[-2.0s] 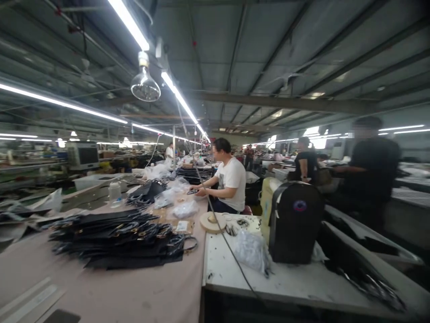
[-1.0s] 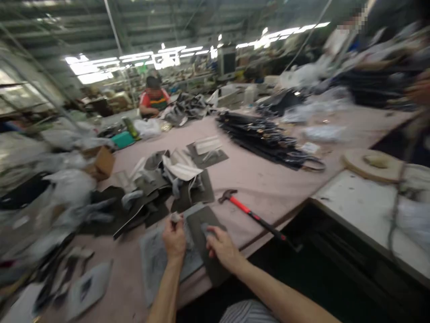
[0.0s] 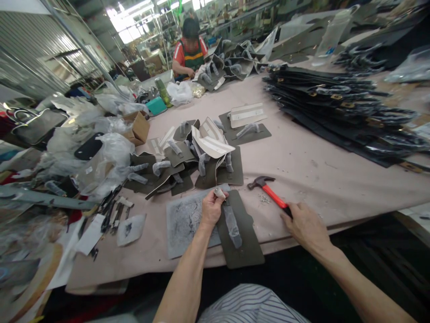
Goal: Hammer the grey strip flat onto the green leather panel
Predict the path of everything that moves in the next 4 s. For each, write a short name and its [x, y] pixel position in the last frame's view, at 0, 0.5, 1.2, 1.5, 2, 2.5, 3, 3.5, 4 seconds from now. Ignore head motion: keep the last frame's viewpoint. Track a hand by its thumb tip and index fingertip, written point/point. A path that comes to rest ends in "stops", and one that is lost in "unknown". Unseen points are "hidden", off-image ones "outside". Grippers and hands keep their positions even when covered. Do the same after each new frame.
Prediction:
red and black claw hammer: [279, 203] [278, 212] [263, 200] [271, 202] [276, 206] [276, 206] [273, 202] [276, 204] [262, 194]
small metal punch tool: [219, 193] [222, 195] [224, 196] [225, 197] [220, 193] [207, 191] [217, 194] [219, 194] [223, 196]
left hand: [225, 194]/[223, 192] [226, 198]/[228, 197] [226, 201]/[230, 198] [226, 201]/[230, 199] [226, 198]/[226, 193] [214, 191]/[211, 188] [222, 195]/[222, 194] [224, 197]/[224, 196] [225, 201]/[227, 198]
right hand: [283, 212]/[288, 210] [271, 207]/[274, 213] [264, 203]/[273, 211] [271, 207]/[275, 212] [236, 233]/[228, 232] [229, 218]/[230, 209] [255, 207]/[260, 200] [277, 208]/[280, 210] [254, 203]/[263, 212]

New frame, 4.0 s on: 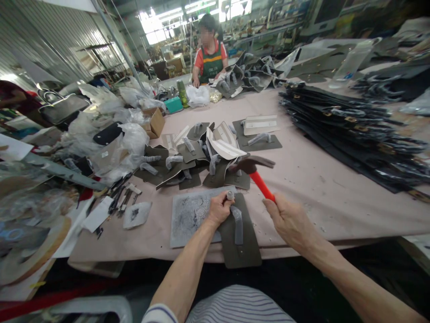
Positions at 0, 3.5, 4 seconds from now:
red and black claw hammer: [270, 197] [277, 213] [277, 213]
small metal punch tool: [230, 196] [212, 199] [209, 200]
green leather panel with grey strip: [238, 127] [269, 142] [284, 136]
left hand: [231, 201]/[234, 198] [216, 199]/[216, 198] [215, 199]/[215, 199]
right hand: [263, 203]/[270, 213] [267, 148]/[274, 144] [280, 143]/[281, 151]

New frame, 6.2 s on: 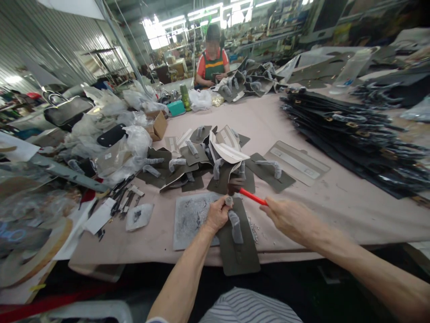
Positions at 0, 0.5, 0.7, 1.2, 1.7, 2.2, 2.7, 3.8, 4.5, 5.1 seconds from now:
red and black claw hammer: [264, 204] [269, 207] [278, 215] [284, 220] [284, 220] [284, 220] [283, 217] [326, 160] [269, 196] [286, 215]
small metal punch tool: [228, 202] [230, 197] [229, 201] [223, 195] [205, 185] [228, 193] [228, 193] [233, 196] stops
green leather panel with grey strip: [239, 237] [239, 237] [239, 237] [238, 235] [246, 225] [243, 229] stops
left hand: [229, 204]/[233, 202] [230, 204]/[233, 203] [230, 205]/[233, 203] [229, 199]/[225, 195] [213, 187]/[210, 185] [234, 196]/[232, 193] [233, 196]/[233, 194] [235, 200]/[239, 198] [236, 201]/[239, 199] [237, 203]/[238, 191]
right hand: [263, 202]/[270, 208] [267, 215]/[273, 220] [275, 215]/[279, 219] [240, 235]/[225, 222] [247, 215]/[249, 216] [236, 222]/[239, 214] [278, 217]/[284, 217] [294, 176]/[292, 185] [264, 198]/[269, 204] [257, 217]/[257, 208]

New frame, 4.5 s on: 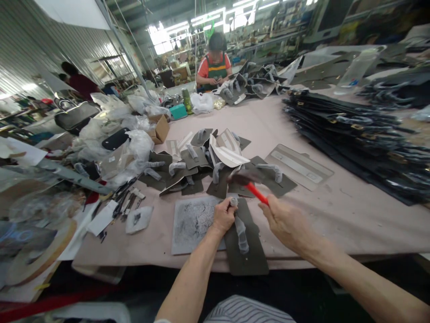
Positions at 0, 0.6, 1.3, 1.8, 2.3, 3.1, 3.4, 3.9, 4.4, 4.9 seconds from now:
red and black claw hammer: [266, 203] [285, 223] [292, 231] [292, 231] [292, 231] [292, 231] [288, 226] [284, 237] stops
small metal punch tool: [233, 203] [233, 200] [206, 209] [205, 209] [205, 210] [224, 200] stops
green leather panel with grey strip: [271, 176] [271, 176] [271, 176] [263, 170] [272, 189] [240, 237] stops
left hand: [235, 207]/[238, 205] [236, 208]/[237, 197] [209, 212]/[211, 213] [210, 209]/[210, 209] [211, 210]/[211, 209] [230, 202]/[229, 199] [230, 202]/[229, 199] stops
right hand: [262, 205]/[266, 211] [256, 224]/[256, 214] unknown

